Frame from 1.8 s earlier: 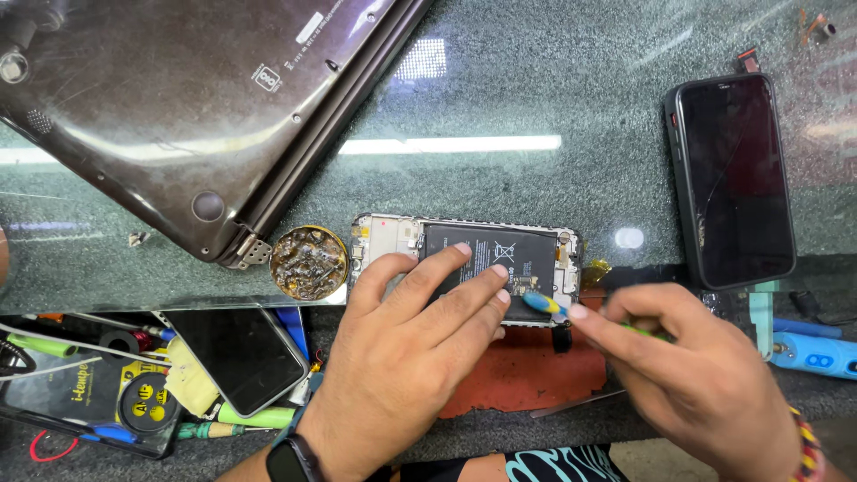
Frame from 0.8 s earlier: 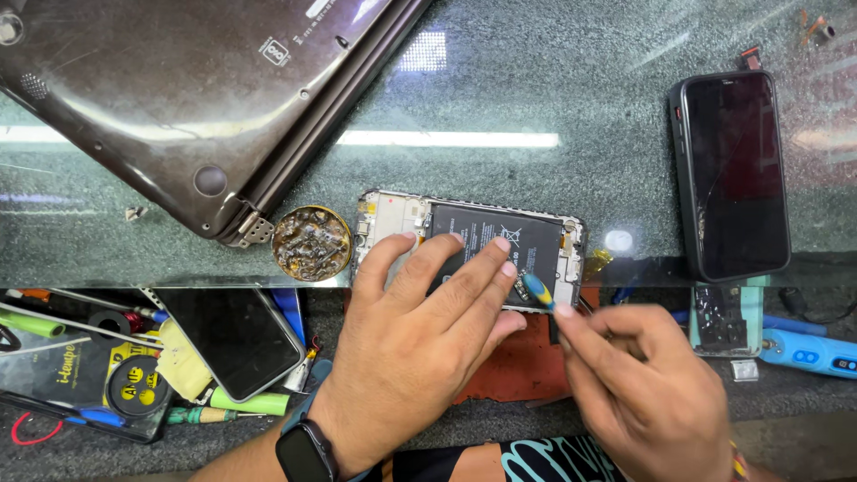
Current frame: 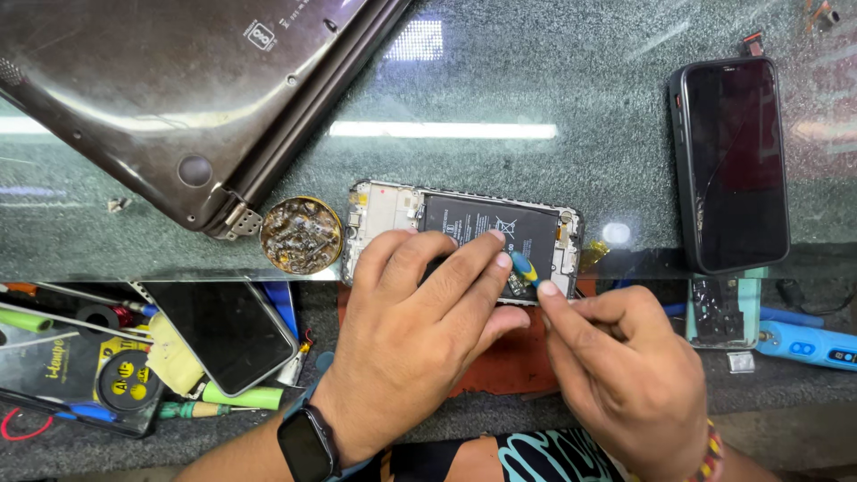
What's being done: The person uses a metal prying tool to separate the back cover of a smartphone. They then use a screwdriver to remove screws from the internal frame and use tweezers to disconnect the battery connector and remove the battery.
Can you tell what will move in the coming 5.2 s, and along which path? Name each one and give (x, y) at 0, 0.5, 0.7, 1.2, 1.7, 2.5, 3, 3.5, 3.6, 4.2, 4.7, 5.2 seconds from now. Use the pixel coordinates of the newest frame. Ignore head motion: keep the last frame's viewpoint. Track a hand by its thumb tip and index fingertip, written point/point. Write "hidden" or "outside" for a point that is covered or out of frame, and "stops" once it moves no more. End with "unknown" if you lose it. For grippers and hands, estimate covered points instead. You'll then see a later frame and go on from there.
blue and green toothbrush: (557, 303) (555, 315) (565, 328) (563, 314) (553, 310) (560, 324) (566, 334) (557, 310) (585, 349) (591, 337) (645, 321) (595, 312)
left hand: (516, 326)/(502, 265) (523, 315)/(507, 266) (521, 314)/(506, 267) (520, 317)/(505, 271) (518, 318)/(503, 270) (517, 318)/(501, 269) (519, 319)/(503, 270) (518, 317)/(503, 269) (516, 316)/(501, 267) (520, 316)/(513, 237) (520, 314)/(506, 271) (502, 305)/(511, 274)
right hand: (550, 337)/(549, 298) (555, 351)/(551, 311) (553, 350)/(550, 308) (552, 346)/(548, 304) (552, 353)/(548, 315) (549, 348)/(544, 306) (549, 351)/(544, 308) (553, 344)/(547, 303) (576, 360)/(570, 318) (552, 335)/(568, 290) (602, 311)/(615, 251) (556, 303)/(558, 270)

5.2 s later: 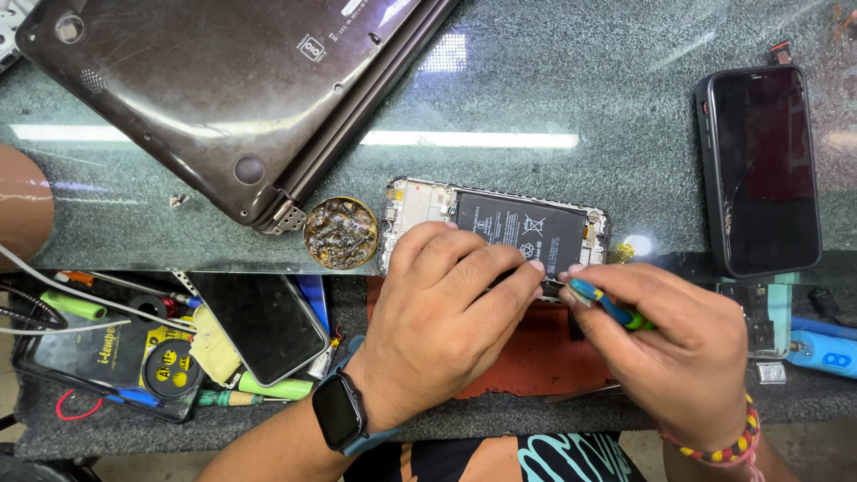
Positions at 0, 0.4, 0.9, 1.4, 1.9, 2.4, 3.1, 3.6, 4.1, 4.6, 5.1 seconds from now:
blue and green toothbrush: (616, 309) (639, 294) (583, 322) (577, 300) (590, 292) (575, 313) (572, 311) (586, 307) (590, 300) (573, 315) (640, 306)
small circuit board: (550, 281) (553, 275) (549, 269) (547, 250) (548, 262) (549, 266) (551, 266) (548, 265) (546, 268) (551, 268) (557, 267)
right hand: (578, 300)/(580, 268) (633, 302)/(629, 250) (574, 331)/(569, 297) (569, 323)/(565, 286) (583, 318)/(581, 285) (574, 323)/(568, 282) (578, 322)/(571, 283) (577, 327)/(573, 292) (579, 319)/(577, 286) (577, 323)/(572, 287) (622, 306)/(639, 278)

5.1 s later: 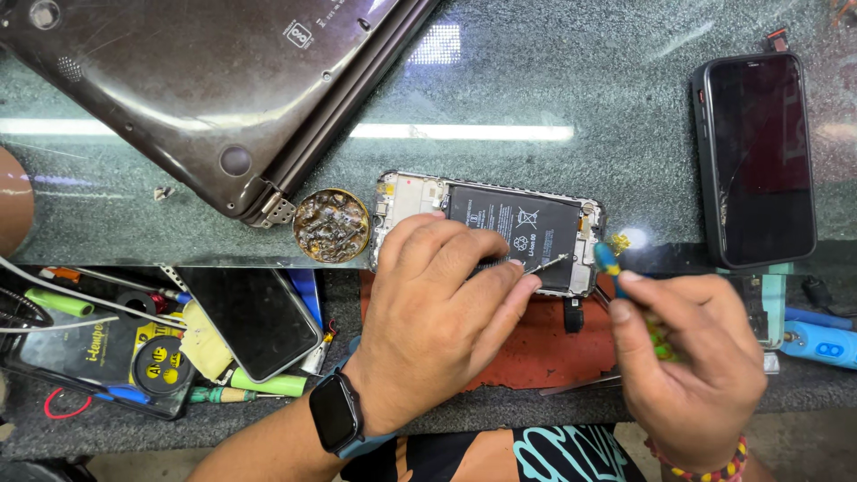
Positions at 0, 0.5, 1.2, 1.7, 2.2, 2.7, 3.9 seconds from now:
blue and green toothbrush: (635, 301) (589, 290) (566, 289) (560, 294) (616, 268) (549, 371) (540, 351)
small circuit board: (550, 262) (533, 255) (532, 252) (535, 252) (534, 252) (541, 251) (543, 255)
metal tweezers: hidden hidden hidden hidden hidden (613, 300) (679, 277)
right hand: (617, 300)/(634, 272) (578, 299)/(574, 263) (561, 304)/(556, 266) (562, 309)/(557, 269) (603, 275)/(607, 243) (569, 378)/(567, 357) (628, 278)/(666, 276)

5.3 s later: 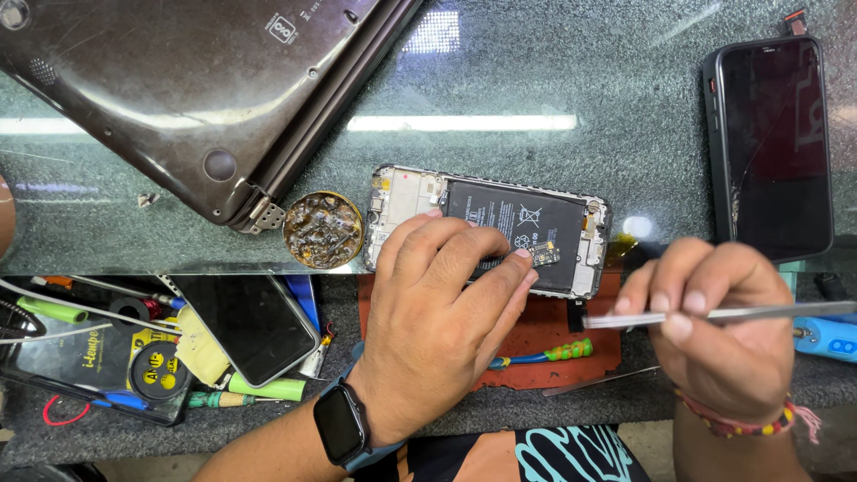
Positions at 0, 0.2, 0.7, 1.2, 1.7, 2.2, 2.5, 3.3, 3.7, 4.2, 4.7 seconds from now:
blue and green toothbrush: (541, 356) (541, 356) (531, 366) (619, 362) (564, 294) (563, 314) (570, 300) (556, 312) (560, 312) (569, 313) (584, 300)
metal tweezers: (696, 316) (653, 321) (552, 331) stops
right hand: (673, 316)/(693, 310) (643, 358)/(617, 355) (541, 376)/(538, 347) (604, 366)/(614, 328) (558, 319)/(557, 279) (552, 330)/(547, 285) (558, 326)/(553, 284) (558, 328)/(553, 284) (563, 332)/(560, 288) (560, 327)/(553, 286) (565, 330)/(561, 285)

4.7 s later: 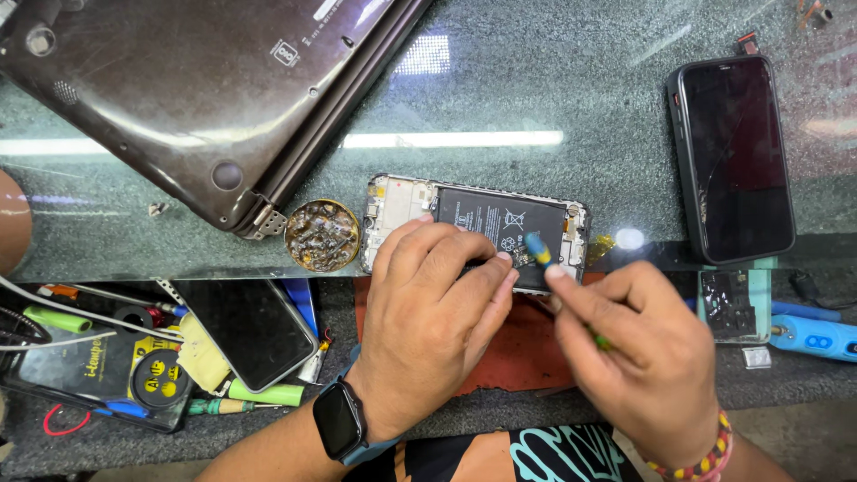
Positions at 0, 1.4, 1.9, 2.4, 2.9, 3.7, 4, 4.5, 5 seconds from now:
blue and green toothbrush: (569, 291) (557, 299) (578, 290) (545, 355) (548, 366) stops
small circuit board: (522, 256) (525, 255) (528, 257) (535, 258) (553, 265) (555, 271) stops
left hand: (513, 287)/(506, 263) (513, 286)/(508, 263) (514, 288)/(508, 265) (516, 288)/(515, 266) (531, 307)/(534, 272) (524, 310)/(532, 281) stops
right hand: (555, 325)/(550, 281) (551, 316)/(546, 278) (568, 309)/(571, 271) (559, 383)/(557, 359) (610, 263)/(623, 234) (577, 212)/(579, 201) (573, 210)/(583, 198) (547, 204)/(546, 185) (504, 144)/(513, 131)

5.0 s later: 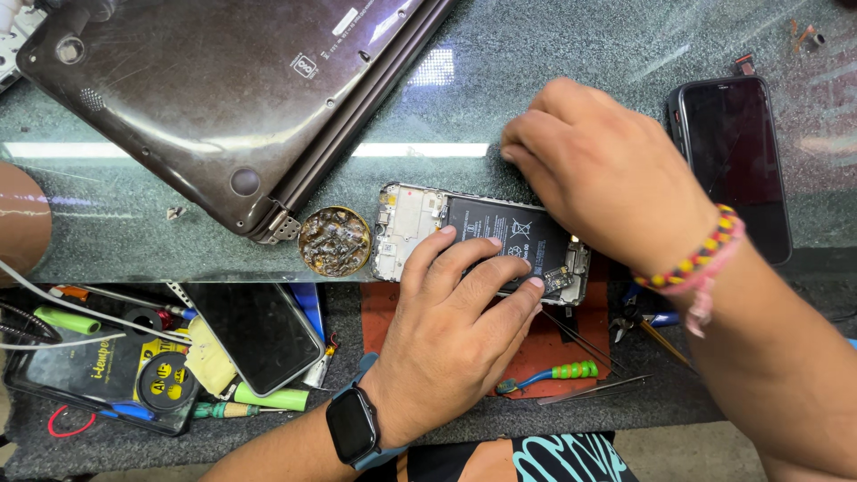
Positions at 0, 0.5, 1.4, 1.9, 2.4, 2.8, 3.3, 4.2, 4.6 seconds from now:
small circuit board: (556, 280) (552, 271) (556, 261) (590, 242) (584, 240) (583, 242) (582, 244) stops
right hand: (510, 156)/(518, 143) (590, 176)/(601, 145) (557, 307)/(559, 271) (589, 283)/(595, 254) (588, 286)/(588, 256) (587, 287)/(587, 257) (587, 284)/(586, 257) (583, 285)/(588, 259) (593, 284)/(598, 255)

